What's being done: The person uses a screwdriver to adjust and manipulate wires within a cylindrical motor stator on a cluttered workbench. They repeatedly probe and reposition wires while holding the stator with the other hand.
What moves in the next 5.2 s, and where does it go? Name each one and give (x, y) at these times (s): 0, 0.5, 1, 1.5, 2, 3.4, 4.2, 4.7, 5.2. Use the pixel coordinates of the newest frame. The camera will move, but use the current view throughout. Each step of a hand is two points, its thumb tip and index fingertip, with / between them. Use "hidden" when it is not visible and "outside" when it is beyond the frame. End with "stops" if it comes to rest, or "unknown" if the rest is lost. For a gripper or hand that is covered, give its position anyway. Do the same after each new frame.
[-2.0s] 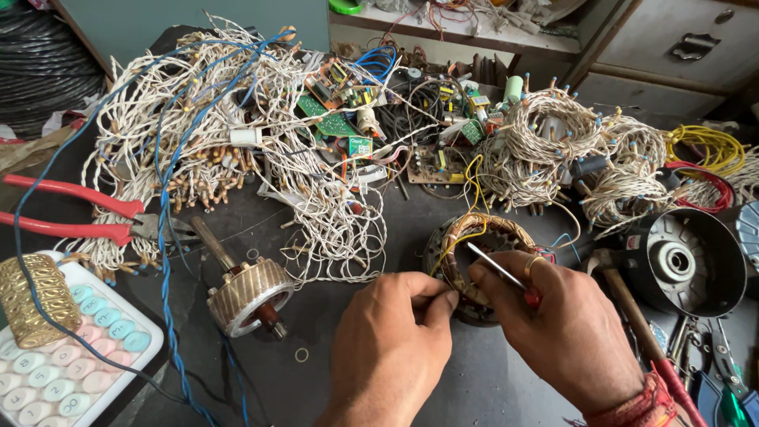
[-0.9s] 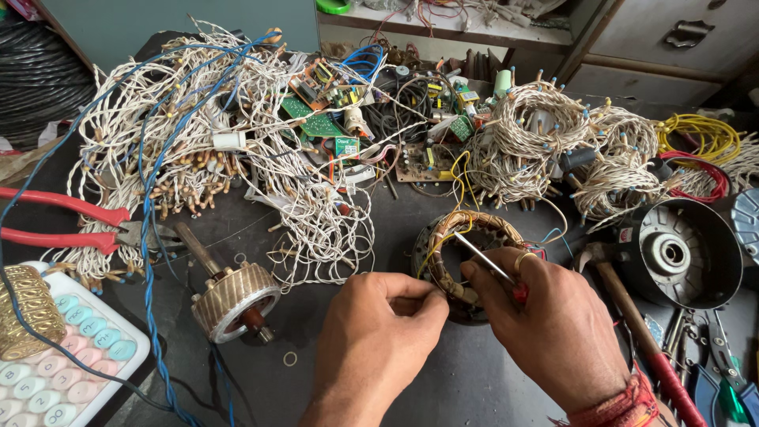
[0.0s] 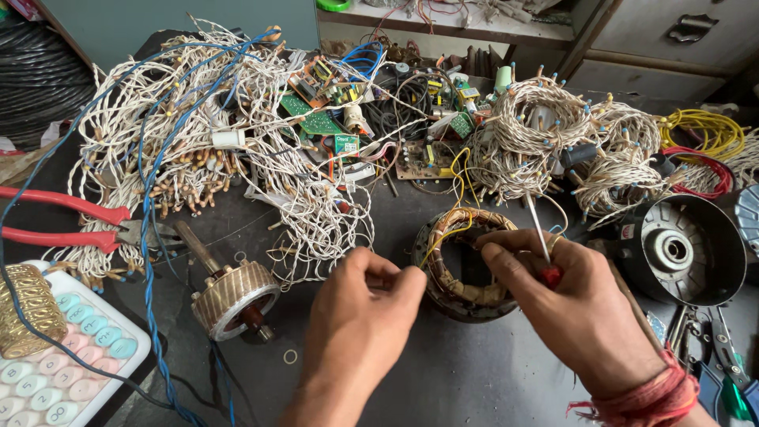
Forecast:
red-handled screwdriver: (547, 255) (510, 290) (506, 285) (549, 251) (636, 250) (584, 257) (568, 263) stops
left hand: (416, 275)/(394, 284) (444, 293)/(428, 293) (431, 291)/(419, 291) (423, 294)/(414, 292) (432, 262)/(424, 244) (480, 303)/(477, 289) (489, 310)/(488, 298) (474, 301)/(463, 294) (463, 301)/(463, 290)
right hand: (493, 254)/(491, 256) (468, 302)/(463, 286) (461, 290)/(469, 277) (508, 248)/(518, 252) (574, 254)/(565, 244) (518, 257)/(526, 249) (510, 268)/(525, 244) (510, 267)/(523, 243) (505, 263)/(524, 247)

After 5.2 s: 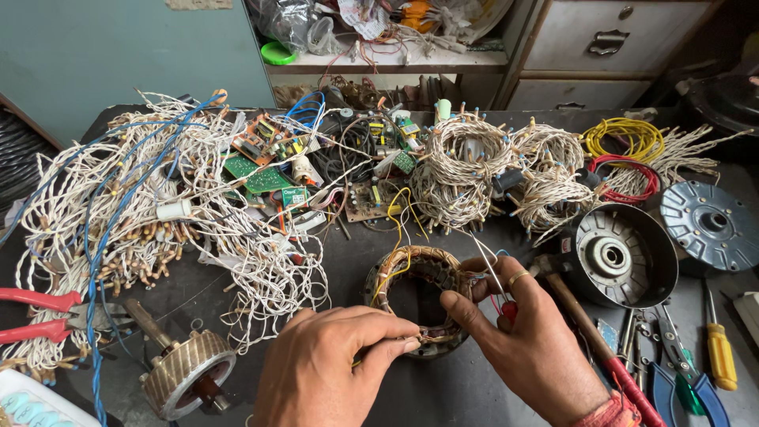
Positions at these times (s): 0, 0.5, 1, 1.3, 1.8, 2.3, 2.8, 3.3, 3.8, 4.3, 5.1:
red-handled screwdriver: (502, 291) (506, 296) (534, 306) (496, 333) (504, 341) (478, 364) (489, 340) (485, 339) (483, 338) (486, 333) (505, 320)
left hand: (406, 343)/(407, 331) (410, 340)/(410, 326) (405, 344)/(402, 337) (403, 354)/(405, 340) (407, 356)/(394, 312) (402, 357)/(391, 280) (405, 354)/(376, 286) (402, 355)/(374, 285) stops
right hand: (445, 299)/(465, 278) (450, 305)/(469, 278) (478, 317)/(485, 300) (449, 352)/(445, 329) (446, 352)/(446, 330) (435, 364)/(433, 340) (434, 352)/(436, 334) (433, 345)/(430, 329) (437, 338)/(439, 324) (432, 338)/(436, 325) (461, 330)/(461, 325)

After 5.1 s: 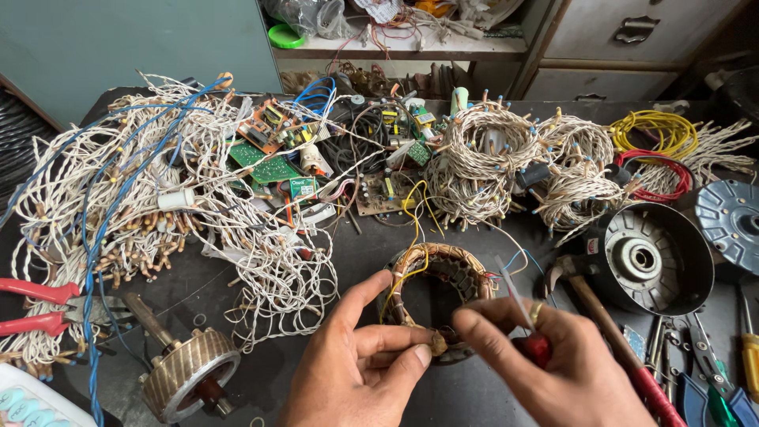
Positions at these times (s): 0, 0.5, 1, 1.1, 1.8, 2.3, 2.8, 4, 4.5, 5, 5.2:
red-handled screwdriver: (529, 325) (519, 332) (557, 303) (571, 306) (506, 328) (502, 331) (517, 316) (542, 357) (548, 350) (543, 350) (553, 346)
left hand: (424, 348)/(385, 279) (426, 347)/(385, 279) (422, 350)/(385, 280) (422, 349)/(385, 279) (413, 354)/(384, 297) (411, 352)/(388, 301) (410, 355)/(393, 301) (403, 356)/(423, 325) (433, 352)/(418, 327) (448, 332)/(442, 321) (450, 334)/(443, 328)
right hand: (481, 334)/(479, 327) (463, 336)/(459, 327) (516, 303)/(514, 305) (520, 312)/(533, 308) (469, 336)/(473, 322) (470, 337)/(475, 321) (460, 334)/(464, 312) (481, 360)/(493, 340) (494, 367)/(509, 347) (486, 363)/(502, 345) (485, 358)/(500, 352)

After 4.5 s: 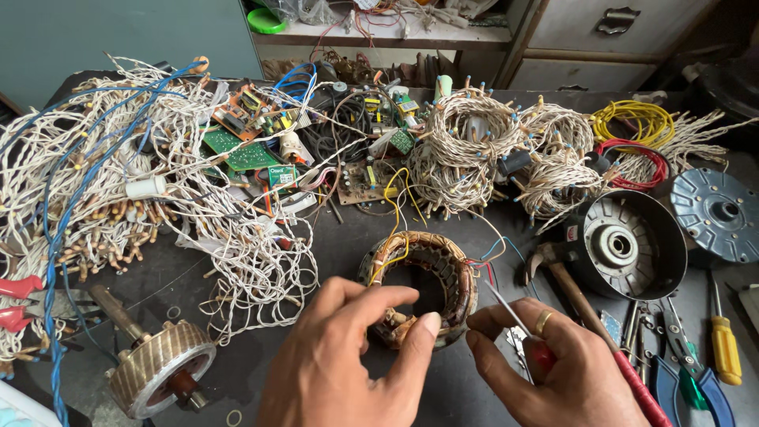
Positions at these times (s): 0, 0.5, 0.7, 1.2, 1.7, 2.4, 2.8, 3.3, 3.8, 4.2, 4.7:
red-handled screwdriver: (527, 333) (521, 334) (531, 329) (519, 337) (524, 329) (513, 328) (499, 354) (496, 373) (505, 377) (540, 321) (513, 320)
left hand: (412, 337)/(398, 313) (427, 317)/(422, 306) (430, 319)/(423, 313) (428, 320)/(422, 314) (430, 321)/(423, 311) (428, 321)/(422, 308) (430, 320)/(422, 314) (433, 317)/(422, 312) (413, 310)/(411, 294) (455, 351)/(384, 334) (444, 361)/(407, 344)
right hand: (474, 352)/(489, 331) (466, 348)/(482, 330) (464, 343)/(480, 337) (457, 344)/(475, 339) (460, 339)/(478, 339) (462, 342)/(474, 334) (450, 370)/(467, 352) (438, 372)/(443, 354) (451, 361)/(460, 339) (486, 322)/(489, 293) (470, 332)/(469, 309)

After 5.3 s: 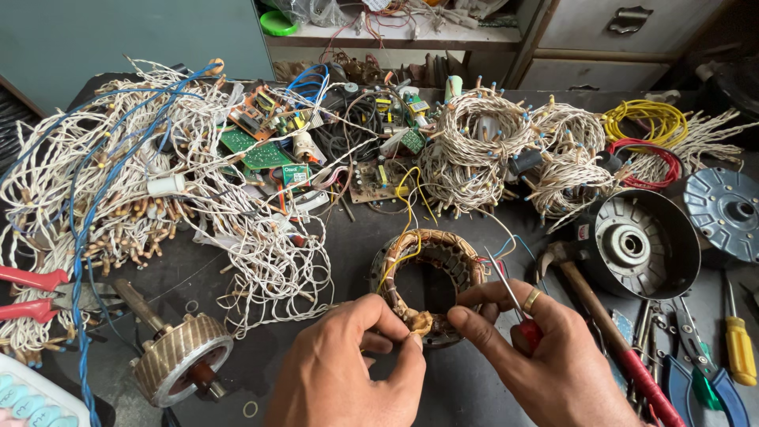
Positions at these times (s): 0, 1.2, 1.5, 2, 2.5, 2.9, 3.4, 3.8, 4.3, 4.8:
red-handled screwdriver: (518, 311) (511, 311) (511, 311) (512, 309) (525, 319) (521, 323) (475, 348) (473, 330) (477, 330) (466, 344)
left hand: (417, 342)/(398, 342) (429, 334)/(409, 305) (408, 321)/(406, 313) (408, 320)/(407, 317) (405, 323)/(404, 317) (405, 323)/(403, 320) (409, 327)/(409, 323) (412, 321)/(406, 321) stops
right hand: (458, 322)/(472, 311) (449, 327)/(465, 311) (452, 328)/(469, 314) (451, 324)/(467, 309) (476, 335)/(477, 313) (460, 337)/(471, 314) (435, 349)/(432, 323) (433, 347)/(436, 311) (436, 346)/(437, 316) (427, 350)/(432, 321)

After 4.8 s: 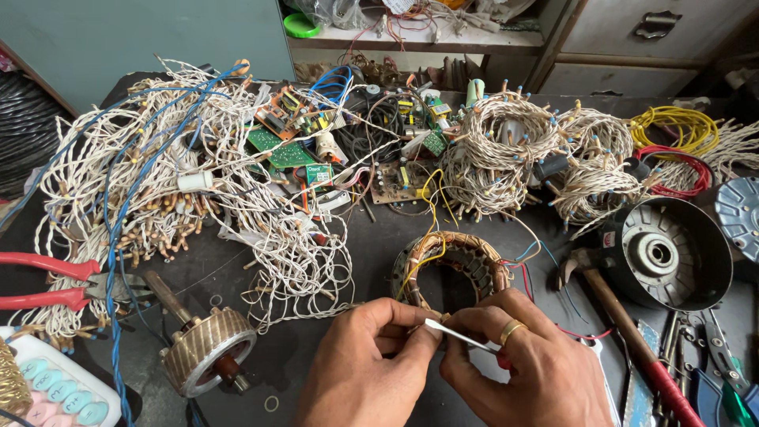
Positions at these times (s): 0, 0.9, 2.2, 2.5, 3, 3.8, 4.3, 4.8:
red-handled screwdriver: (489, 349) (524, 336) (503, 319) (508, 330) (492, 328) (496, 323) (487, 353) (482, 345)
left hand: (436, 322)/(432, 325) (434, 321)/(428, 324) (425, 332)/(417, 328) (433, 320)/(421, 317) (425, 321)/(419, 330) (419, 313)/(407, 311) (422, 312)/(414, 310) (407, 304)/(400, 306)
right hand: (448, 354)/(454, 324) (471, 347)/(471, 312) (462, 345)/(466, 326) (455, 351)/(453, 320) (460, 345)/(462, 318) (461, 343)/(462, 320) (451, 360)/(439, 323) (449, 359)/(452, 315)

